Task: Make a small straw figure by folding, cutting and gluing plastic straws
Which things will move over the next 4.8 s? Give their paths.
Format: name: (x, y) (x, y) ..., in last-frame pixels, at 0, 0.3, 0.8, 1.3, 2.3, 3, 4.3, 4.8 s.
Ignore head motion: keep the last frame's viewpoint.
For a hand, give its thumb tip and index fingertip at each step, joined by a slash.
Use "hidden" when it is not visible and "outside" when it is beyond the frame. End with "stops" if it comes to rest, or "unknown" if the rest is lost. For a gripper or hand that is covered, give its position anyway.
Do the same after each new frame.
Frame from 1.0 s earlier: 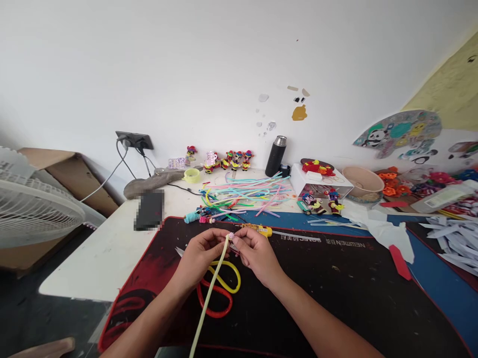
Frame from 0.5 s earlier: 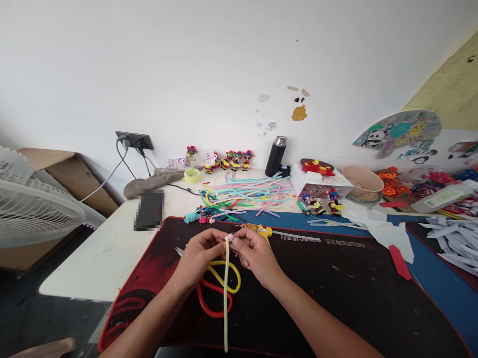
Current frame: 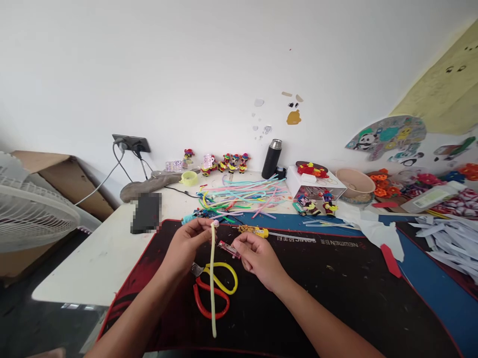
pale yellow straw with folded pink tip: (212, 278) (205, 267) (198, 274) (199, 269) (208, 223) (209, 218) (206, 223) (213, 219)
scissors with red and yellow handles: (209, 282) (209, 282) (204, 282) (206, 280) (256, 232) (259, 225) (264, 226) (265, 226)
left hand: (219, 230)/(216, 225) (209, 220)/(207, 215) (204, 226)/(202, 220) (204, 224)/(203, 219) (223, 192)/(223, 190) (227, 194)/(228, 194) (232, 198)/(235, 201) (234, 199)/(237, 203)
right hand: (233, 241)/(235, 249) (223, 269)/(223, 265) (210, 295)/(207, 271) (214, 296)/(208, 273) (268, 219)/(239, 230) (251, 224)/(240, 230) (256, 223)/(244, 232) (257, 222)/(244, 231)

